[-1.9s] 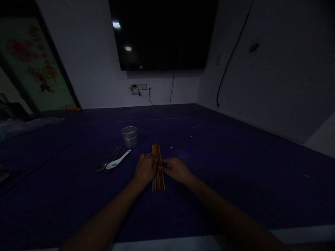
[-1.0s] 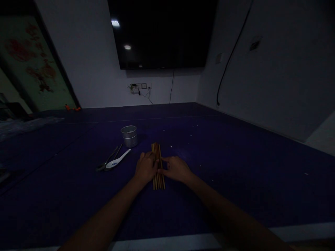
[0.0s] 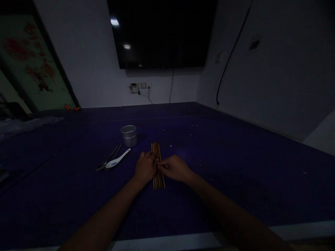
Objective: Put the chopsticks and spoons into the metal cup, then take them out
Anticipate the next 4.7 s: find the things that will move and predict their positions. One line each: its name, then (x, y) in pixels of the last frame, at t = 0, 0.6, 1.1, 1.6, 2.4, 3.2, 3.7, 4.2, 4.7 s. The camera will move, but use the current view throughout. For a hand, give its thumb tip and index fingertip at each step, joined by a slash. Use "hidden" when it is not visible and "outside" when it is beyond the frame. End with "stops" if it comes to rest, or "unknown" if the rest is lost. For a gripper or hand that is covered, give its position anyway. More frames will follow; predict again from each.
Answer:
left hand: (156, 160)/(157, 155) (157, 159)/(157, 156) (156, 159)/(157, 155) (157, 159)/(157, 156) (157, 159)/(157, 155) (157, 159)/(157, 157) (130, 152)/(131, 151) (125, 153)/(126, 154) (126, 153)/(127, 154)
right hand: (160, 167)/(158, 169) (162, 172)/(163, 176) (161, 172)/(163, 177) (161, 171)/(163, 175) (162, 169)/(164, 173) (162, 164)/(162, 165) (164, 162)/(162, 164) stops

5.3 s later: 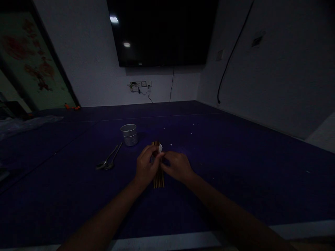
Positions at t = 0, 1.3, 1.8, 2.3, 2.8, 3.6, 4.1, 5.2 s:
bundle of wooden chopsticks: (158, 166) (150, 164) stops
white ceramic soup spoon: (160, 150) (167, 156) (163, 158) (161, 160) (159, 162) stops
round metal spoon: (107, 158) (107, 158) (107, 158) (107, 158) (107, 158) (113, 151) (110, 147) (169, 148)
left hand: (162, 153)/(161, 151) (156, 163)/(158, 157) (154, 162)/(157, 159) (154, 161)/(156, 162) (124, 145)/(121, 144) (112, 154)/(109, 154) (108, 150)/(105, 150) (140, 146)/(139, 152)
right hand: (160, 161)/(160, 160) (168, 153)/(167, 160) (166, 161)/(160, 161) (164, 163)/(159, 163) (163, 163)/(158, 165) (162, 163)/(158, 162) (162, 161)/(159, 162) (170, 153)/(169, 157)

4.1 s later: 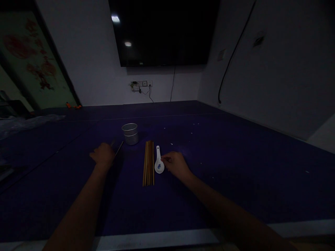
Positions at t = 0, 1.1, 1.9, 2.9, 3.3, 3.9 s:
round metal spoon: (111, 146) (169, 146) (166, 157) (166, 158) stops
long metal spoon: (117, 153) (117, 153) (118, 149) (119, 149) (118, 147) (165, 142)
left hand: (109, 148)/(106, 149) (141, 145)/(139, 150) (115, 152)/(111, 151) (118, 153)/(115, 153) (114, 153)/(113, 152) (157, 149)/(155, 148)
right hand: (162, 160)/(159, 161) (170, 152)/(169, 156) (164, 161)/(168, 164) (167, 163)/(170, 167) (166, 162)/(171, 166) (162, 150)/(160, 151)

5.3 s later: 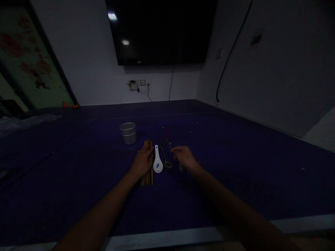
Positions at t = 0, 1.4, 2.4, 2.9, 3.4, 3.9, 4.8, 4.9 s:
white ceramic soup spoon: (158, 160) (158, 160) (154, 157) (151, 156) (151, 158) (151, 158) (149, 148) (149, 148)
long metal spoon: (175, 155) (174, 155) (169, 155) (164, 156) (165, 155) (171, 156) (167, 157) (167, 157)
right hand: (173, 150)/(170, 153) (172, 152)/(169, 152) (167, 153)/(164, 155) (163, 156)/(159, 158) (164, 153)/(161, 156) (169, 152)/(165, 153) (167, 157)/(164, 152) (167, 157)/(164, 153)

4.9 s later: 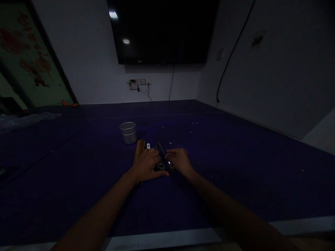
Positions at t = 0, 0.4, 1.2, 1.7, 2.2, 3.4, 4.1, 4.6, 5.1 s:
metal cup: (128, 132) (128, 132) (128, 132) (128, 132) (128, 132) (128, 133) (163, 141) (190, 136) (181, 142)
left hand: (169, 177)/(161, 165) (169, 176)/(159, 167) (168, 175)/(159, 168) (167, 174)/(159, 168) (168, 175)/(159, 168) (127, 136)/(130, 132) (156, 156)/(162, 150) (143, 144)/(144, 141) (139, 147)/(139, 148)
right hand: (167, 157)/(164, 153) (169, 157)/(164, 155) (167, 155)/(164, 153) (166, 155)/(164, 153) (167, 155)/(164, 153) (168, 148)/(165, 151) (162, 155)/(170, 128) (181, 139)/(194, 130) (173, 147)/(183, 135)

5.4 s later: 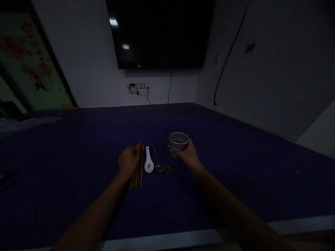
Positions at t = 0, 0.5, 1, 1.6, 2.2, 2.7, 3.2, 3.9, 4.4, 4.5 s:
left hand: (138, 151)/(138, 153) (137, 154)/(137, 154) (138, 154)/(136, 155) (136, 155)/(135, 155) (136, 155)/(135, 155) (136, 155)/(135, 154) (135, 155)/(135, 154) (134, 156)/(132, 152) (132, 156)/(130, 152) (133, 156)/(130, 154)
right hand: (172, 149)/(181, 138) (171, 149)/(182, 137) (176, 144)/(175, 144) (160, 162)/(164, 164) stops

